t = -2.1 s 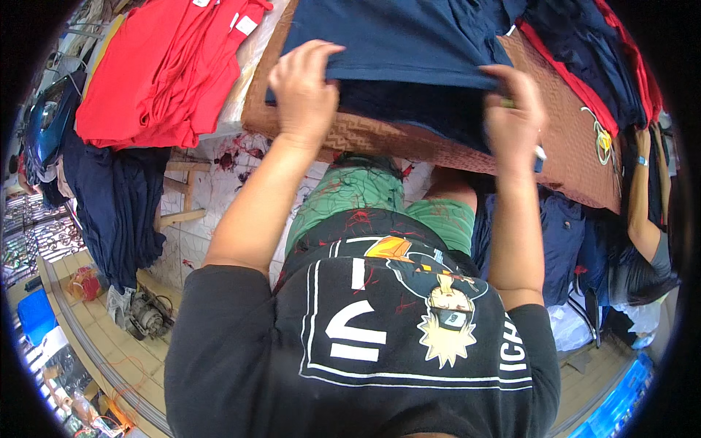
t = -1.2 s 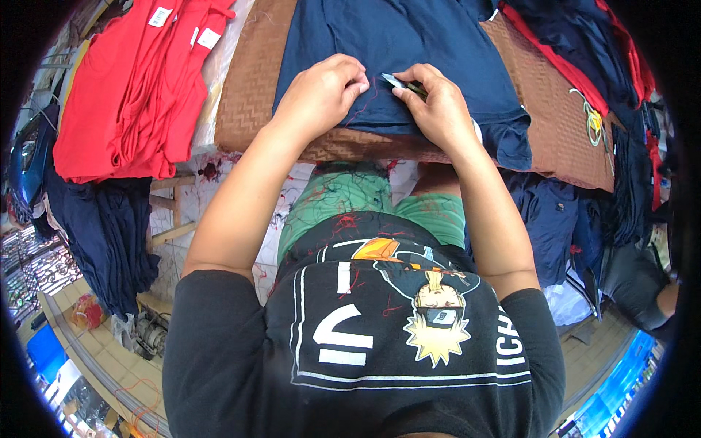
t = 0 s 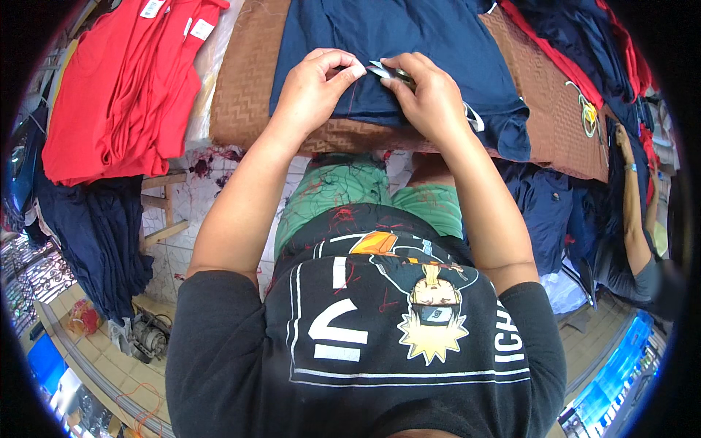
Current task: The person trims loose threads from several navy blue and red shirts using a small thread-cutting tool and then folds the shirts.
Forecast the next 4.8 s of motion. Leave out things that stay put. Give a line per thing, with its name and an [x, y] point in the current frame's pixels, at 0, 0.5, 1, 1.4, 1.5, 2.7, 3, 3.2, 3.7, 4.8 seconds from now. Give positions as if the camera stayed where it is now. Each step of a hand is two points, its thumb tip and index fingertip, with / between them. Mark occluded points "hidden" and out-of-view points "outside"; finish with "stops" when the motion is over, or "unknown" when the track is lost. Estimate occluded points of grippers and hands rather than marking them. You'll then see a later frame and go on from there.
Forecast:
navy blue shirt: [389, 44] [380, 58] [380, 58] [389, 50] [391, 48] [407, 65] [405, 56] [403, 59] [404, 60] [385, 64]
yellow-handled thread snips: [390, 72] [439, 65] [443, 75] [453, 92] [444, 98] [561, 100] [410, 83] [400, 94] [398, 98] [472, 70]
left hand: [359, 71]/[355, 68] [276, 108]/[278, 94] [268, 149]/[260, 145] [300, 94]/[297, 83] [286, 78]/[288, 72] [294, 64]/[289, 50] [364, 96]/[361, 78] [361, 88]/[355, 79] [357, 73]/[356, 73] [186, 194]/[182, 184]
right hand: [392, 80]/[392, 69] [426, 71]/[433, 53] [433, 80]/[439, 63] [411, 96]/[433, 68] [417, 102]/[433, 71] [535, 79]/[560, 82] [406, 83]/[411, 71] [391, 97]/[395, 88] [390, 104]/[393, 93] [467, 73]/[473, 60]

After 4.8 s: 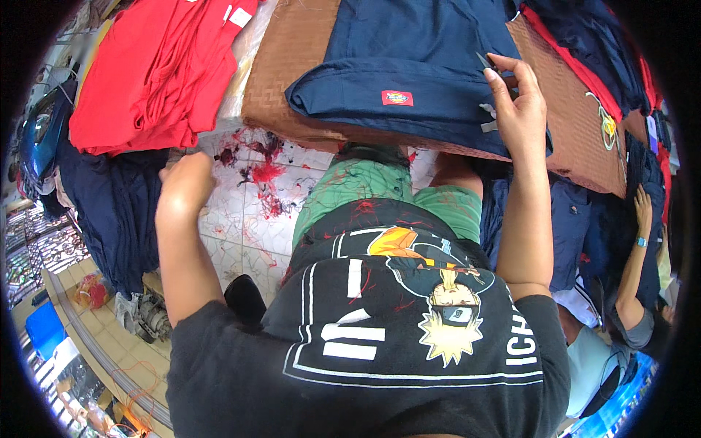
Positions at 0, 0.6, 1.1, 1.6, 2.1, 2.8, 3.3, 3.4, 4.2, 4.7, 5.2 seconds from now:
navy blue shirt: [411, 60] [388, 4] outside outside outside outside [383, 19] [385, 18] [388, 32] [394, 33] [404, 35]
yellow-handled thread snips: [493, 70] [584, 97] outside outside outside [531, 72] [518, 99] [527, 96] [546, 157] [507, 115] [515, 129]
left hand: [212, 172]/[208, 163] [152, 22]/[162, 11] [359, 108]/[344, 64] [324, 104]/[346, 80] [316, 103]/[330, 88] [216, 88]/[228, 75] [337, 68]/[337, 59] [376, 69]/[380, 61] [459, 102]/[459, 92] [480, 98]/[479, 89] [480, 112]/[482, 105]
right hand: [488, 72]/[493, 60] [573, 88]/[578, 80] outside outside outside [516, 70]/[517, 62] [504, 96]/[497, 91] [510, 93]/[502, 88] [527, 153]/[523, 162] [493, 107]/[498, 107] [503, 122]/[507, 119]

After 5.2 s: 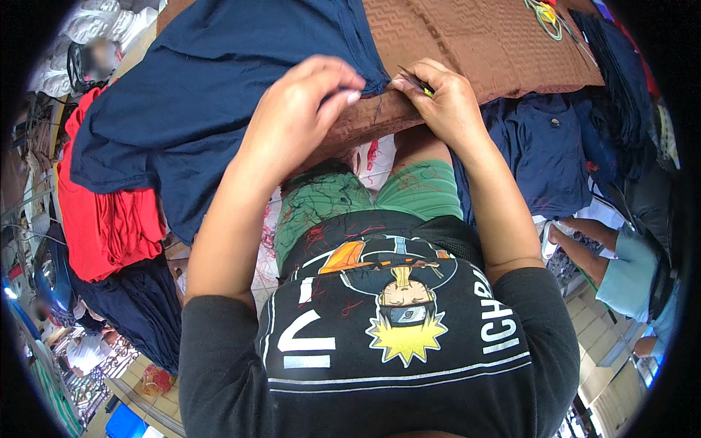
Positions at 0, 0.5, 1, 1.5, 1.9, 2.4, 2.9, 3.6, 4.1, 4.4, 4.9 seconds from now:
navy blue shirt: [225, 90] [228, 86] [228, 87] [212, 72] [222, 97] [218, 101] [215, 104] stops
yellow-handled thread snips: [417, 83] [415, 68] [405, 84] [423, 95] [408, 90] [402, 78] [394, 78] [403, 72] [399, 69] [371, 94] [360, 100]
left hand: [352, 99]/[352, 89] [380, 73]/[368, 72] [380, 64]/[369, 67] [337, 68]/[343, 92] [375, 88]/[379, 74] [368, 72]/[367, 69] [369, 85]/[362, 92] [342, 80]/[336, 81] [336, 59]/[343, 76] [338, 57]/[334, 78] [335, 51]/[337, 70]
right hand: [398, 85]/[404, 78] [400, 70]/[406, 60] [396, 87]/[398, 75] [396, 99]/[409, 81] [387, 92]/[393, 86] [402, 85]/[407, 71] [396, 84]/[404, 76] [385, 72]/[389, 63] [383, 74]/[394, 58] [364, 100]/[372, 84] [362, 105]/[371, 92]

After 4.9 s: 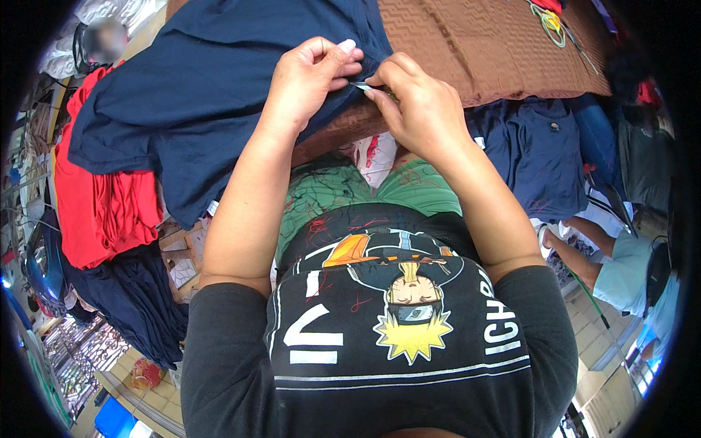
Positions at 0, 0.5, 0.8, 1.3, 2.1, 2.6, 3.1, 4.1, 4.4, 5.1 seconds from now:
navy blue shirt: [225, 85] [222, 85] [246, 134] [221, 77] [222, 83] [224, 86] [223, 85] outside [258, 54] [257, 77]
yellow-handled thread snips: [372, 90] [396, 68] [454, 41] [403, 49] [412, 56] [390, 88] [464, 27] hidden [473, 59] [468, 84]
left hand: [351, 41]/[350, 60] [358, 52]/[365, 67] [328, 120]/[386, 17] [354, 55]/[369, 38] [359, 79]/[357, 63] [357, 74]/[356, 72] unknown
right hand: [373, 95]/[383, 83] [395, 70]/[406, 61] [439, 38]/[446, 26] [381, 54]/[405, 65] [385, 52]/[383, 71] [382, 95]/[398, 82] [437, 26]/[451, 16] unknown

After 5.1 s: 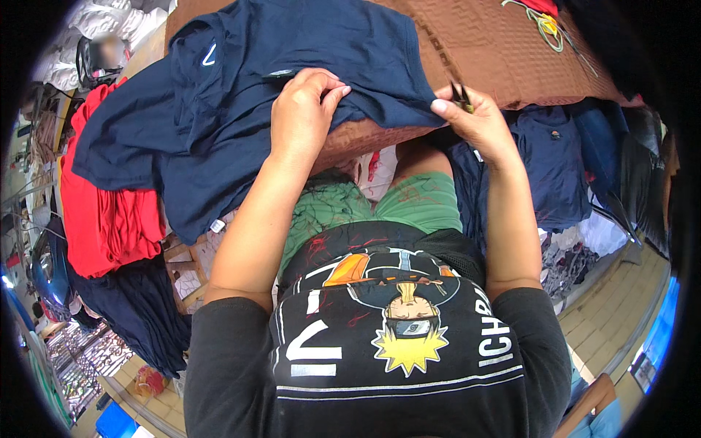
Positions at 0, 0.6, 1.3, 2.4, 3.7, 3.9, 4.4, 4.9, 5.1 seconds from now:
navy blue shirt: [252, 99] [247, 108] [236, 112] [244, 110] [245, 116] [229, 110] [239, 116] stops
yellow-handled thread snips: [462, 99] [466, 95] [382, 107] [391, 110] [449, 91] [407, 95] [382, 77] [354, 89] [355, 89]
left hand: [344, 94]/[337, 83] [333, 150]/[330, 139] [339, 96]/[338, 90] [351, 103]/[350, 99] [228, 112]/[212, 98] [302, 111]/[302, 87] [328, 87]/[325, 86] [325, 82]/[325, 85] [327, 81]/[325, 84]
right hand: [434, 104]/[433, 103] [446, 97]/[454, 76] [371, 113]/[371, 103] [384, 117]/[383, 106] [436, 96]/[437, 75] [389, 102]/[389, 81] [360, 76]/[372, 70] [349, 96]/[353, 83] [350, 98]/[352, 86]

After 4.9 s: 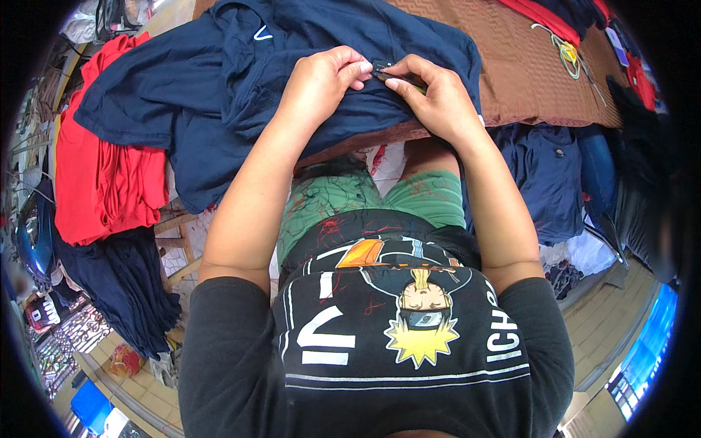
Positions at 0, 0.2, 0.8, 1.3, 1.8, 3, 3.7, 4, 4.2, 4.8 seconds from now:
navy blue shirt: [268, 82] [269, 82] [272, 93] [246, 73] [248, 86] [242, 108] [243, 108] [230, 109] [237, 141] [252, 107]
yellow-handled thread snips: [394, 78] [395, 78] [426, 66] [477, 44] [396, 76] [373, 95] [365, 93] [369, 89] [402, 74] [376, 85]
left hand: [366, 66]/[363, 69] [369, 65]/[364, 68] [161, 51]/[204, 63] [291, 94]/[283, 72] [332, 96]/[328, 70] [342, 83]/[334, 84] [343, 81]/[334, 83] [322, 83]/[321, 85] [141, 192]/[202, 189] [348, 105]/[332, 80]
right hand: [389, 83]/[393, 72] [390, 85]/[392, 75] [403, 75]/[411, 52] [477, 53]/[470, 33] [378, 81]/[372, 63] [368, 106]/[366, 88] [357, 102]/[360, 90] [364, 96]/[364, 83] [390, 86]/[388, 67] [362, 92]/[364, 80]

